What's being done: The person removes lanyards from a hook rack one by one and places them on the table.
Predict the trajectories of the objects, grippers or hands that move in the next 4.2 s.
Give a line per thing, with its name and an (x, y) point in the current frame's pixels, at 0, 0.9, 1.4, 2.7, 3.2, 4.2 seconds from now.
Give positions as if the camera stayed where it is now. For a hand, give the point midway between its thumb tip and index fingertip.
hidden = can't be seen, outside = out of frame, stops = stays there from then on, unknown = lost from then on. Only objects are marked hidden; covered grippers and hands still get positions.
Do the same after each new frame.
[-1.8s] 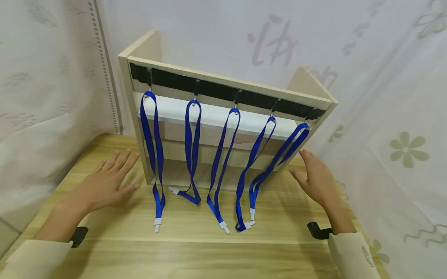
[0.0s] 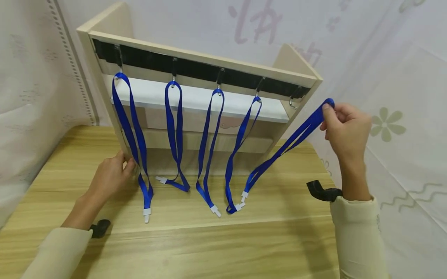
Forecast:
blue lanyard: (288, 146) (322, 153) (294, 166) (289, 171) stops
right hand: (321, 110) (351, 127) (307, 144) (287, 185) (287, 164) (254, 105)

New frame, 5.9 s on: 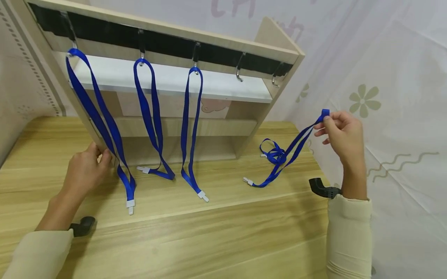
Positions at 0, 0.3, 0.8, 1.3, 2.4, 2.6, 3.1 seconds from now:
blue lanyard: (290, 155) (267, 158) (256, 177) (256, 177) (255, 178) (255, 178) hidden
right hand: (320, 119) (281, 135) (270, 176) (259, 168) (222, 120) (203, 92) (189, 77)

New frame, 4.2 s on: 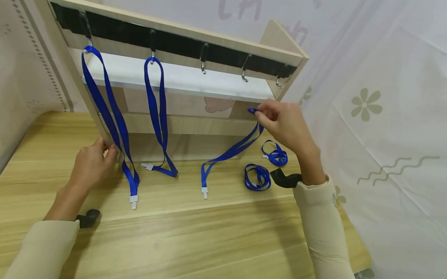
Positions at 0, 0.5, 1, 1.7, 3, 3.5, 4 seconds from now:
blue lanyard: (230, 153) (225, 184) (214, 180) (212, 184) stops
right hand: (252, 116) (229, 183) (210, 163) (220, 184) (224, 186) (217, 160) (177, 112)

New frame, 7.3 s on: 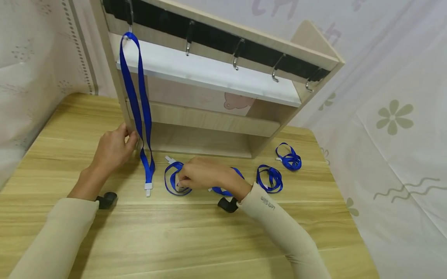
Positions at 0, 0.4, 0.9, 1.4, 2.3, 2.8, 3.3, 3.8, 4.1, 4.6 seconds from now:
blue lanyard: (175, 178) (172, 179) (177, 181) (167, 183) stops
blue lanyard: (140, 111) (140, 111) (140, 111) (140, 111) (139, 123) (135, 162) (140, 187) (141, 173) (140, 181) (136, 183)
right hand: (180, 187) (171, 190) (171, 168) (133, 65) (99, 44) (120, 141) (139, 166) (130, 140) (130, 162) (126, 187)

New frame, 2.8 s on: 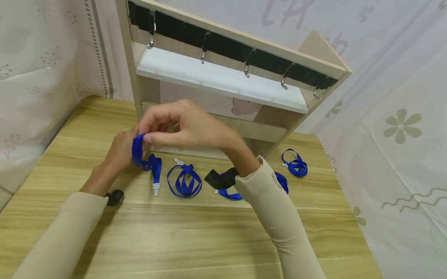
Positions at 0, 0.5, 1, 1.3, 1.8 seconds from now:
blue lanyard: (147, 163) (149, 188) (150, 174) (149, 181) (145, 184)
right hand: (138, 140) (152, 166) (143, 141) (141, 162) (136, 187)

